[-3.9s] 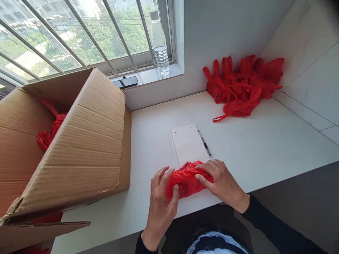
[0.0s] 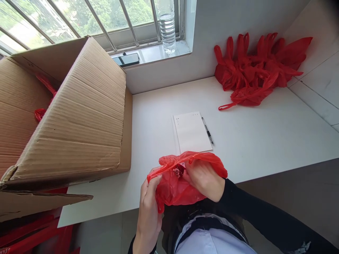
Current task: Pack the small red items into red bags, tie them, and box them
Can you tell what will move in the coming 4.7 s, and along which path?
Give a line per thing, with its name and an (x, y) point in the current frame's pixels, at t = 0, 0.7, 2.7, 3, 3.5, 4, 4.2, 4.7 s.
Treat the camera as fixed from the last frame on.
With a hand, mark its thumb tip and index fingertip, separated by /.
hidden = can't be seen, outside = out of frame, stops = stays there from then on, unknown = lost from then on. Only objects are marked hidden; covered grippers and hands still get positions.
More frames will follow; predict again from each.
left hand: (161, 173)/(161, 167) (160, 170)/(161, 165) (161, 172)/(159, 165) (160, 170)/(160, 163) (165, 172)/(165, 163) (167, 172)/(167, 164) (168, 171)/(169, 162) (168, 171)/(168, 165)
right hand: (186, 170)/(183, 170) (181, 170)/(176, 171) (178, 173)/(174, 171) (178, 175)/(177, 180) unknown

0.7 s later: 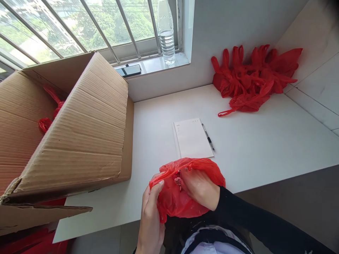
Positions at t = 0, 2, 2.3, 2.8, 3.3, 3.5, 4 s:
left hand: (162, 178)/(163, 172) (163, 180)/(161, 173) (163, 178)/(162, 171) (168, 180)/(167, 171) (169, 180)/(169, 171) (170, 179)/(171, 170) (170, 179)/(170, 173)
right hand: (184, 178)/(179, 179) (180, 181)/(176, 179) (180, 183)/(179, 188) unknown

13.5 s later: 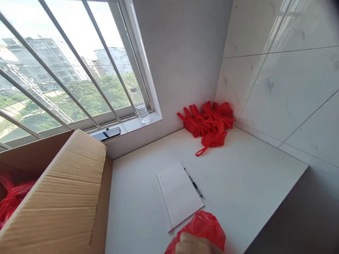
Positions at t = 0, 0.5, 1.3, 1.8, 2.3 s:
red plastic bag: hidden hidden (173, 253) outside outside

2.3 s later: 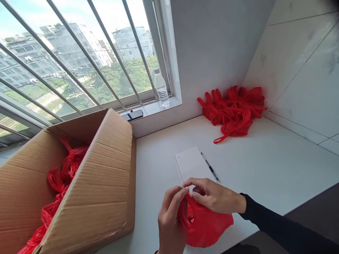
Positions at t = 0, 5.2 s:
red plastic bag: (236, 128) (212, 177)
right hand: (191, 195)/(183, 194) (223, 173)/(218, 170)

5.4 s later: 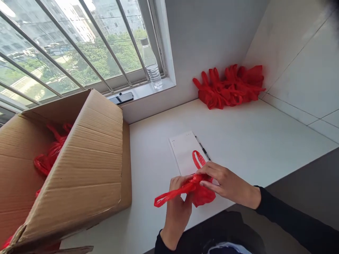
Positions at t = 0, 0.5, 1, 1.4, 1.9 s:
red plastic bag: (199, 189) (193, 191) (196, 189) (193, 195) (195, 197)
left hand: (190, 187)/(193, 176) (174, 196)/(174, 191) (191, 190)/(193, 190) (180, 194)/(180, 185) (178, 196)/(178, 188)
right hand: (204, 182)/(198, 176) (209, 181)/(207, 184) (202, 190)/(201, 188) (207, 188)/(204, 184) (212, 189)/(209, 185)

